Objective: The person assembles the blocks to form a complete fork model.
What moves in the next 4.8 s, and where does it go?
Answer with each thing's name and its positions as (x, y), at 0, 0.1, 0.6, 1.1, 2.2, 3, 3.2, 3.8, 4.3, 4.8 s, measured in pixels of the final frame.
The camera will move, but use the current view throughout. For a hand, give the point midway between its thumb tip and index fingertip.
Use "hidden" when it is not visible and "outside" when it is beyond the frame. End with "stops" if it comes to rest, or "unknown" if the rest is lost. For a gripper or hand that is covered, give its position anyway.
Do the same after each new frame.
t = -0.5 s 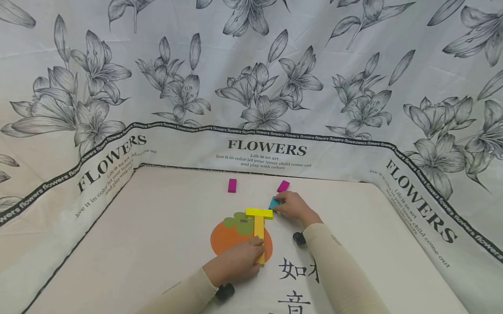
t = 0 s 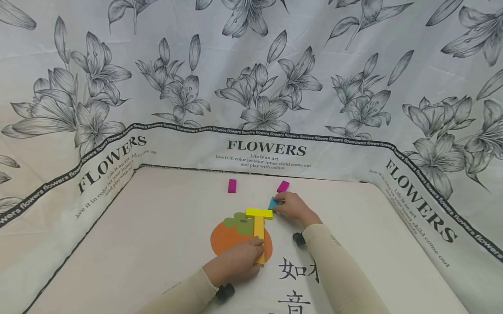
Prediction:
right hand: (280, 203) (280, 203) (279, 203) (280, 203) (286, 194) (288, 187) (288, 186) (288, 188) stops

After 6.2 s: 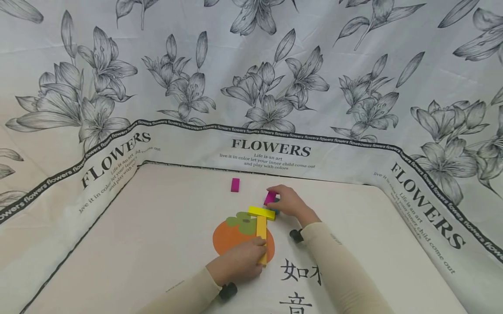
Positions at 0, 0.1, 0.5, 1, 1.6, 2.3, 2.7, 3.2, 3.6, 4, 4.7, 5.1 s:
small magenta block: (270, 198) (269, 199) (264, 200) stops

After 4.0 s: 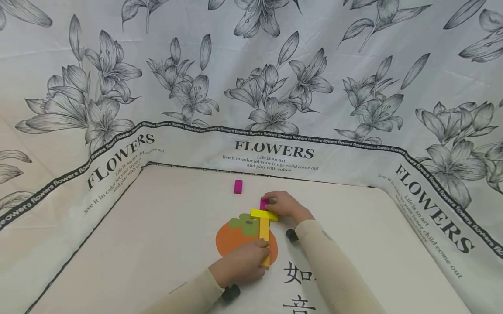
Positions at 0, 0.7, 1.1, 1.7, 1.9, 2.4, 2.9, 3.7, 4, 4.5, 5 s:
right hand: (271, 203) (271, 202) (269, 201) (265, 199) (262, 195) (257, 190) (252, 186) (243, 185) (242, 189) (243, 192) (243, 195)

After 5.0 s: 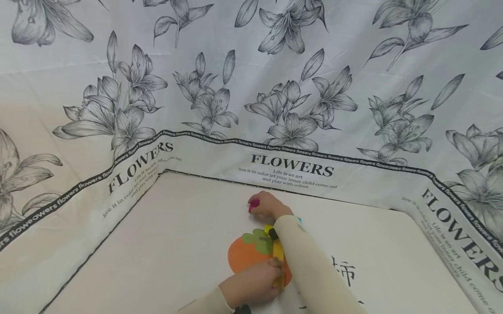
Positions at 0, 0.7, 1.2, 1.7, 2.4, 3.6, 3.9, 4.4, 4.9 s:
small magenta block: (254, 204) (257, 208) (260, 210) (264, 215) (265, 216) (265, 217) (265, 217) (265, 218) hidden
right hand: (258, 208) (261, 210) (265, 211) (269, 216) stops

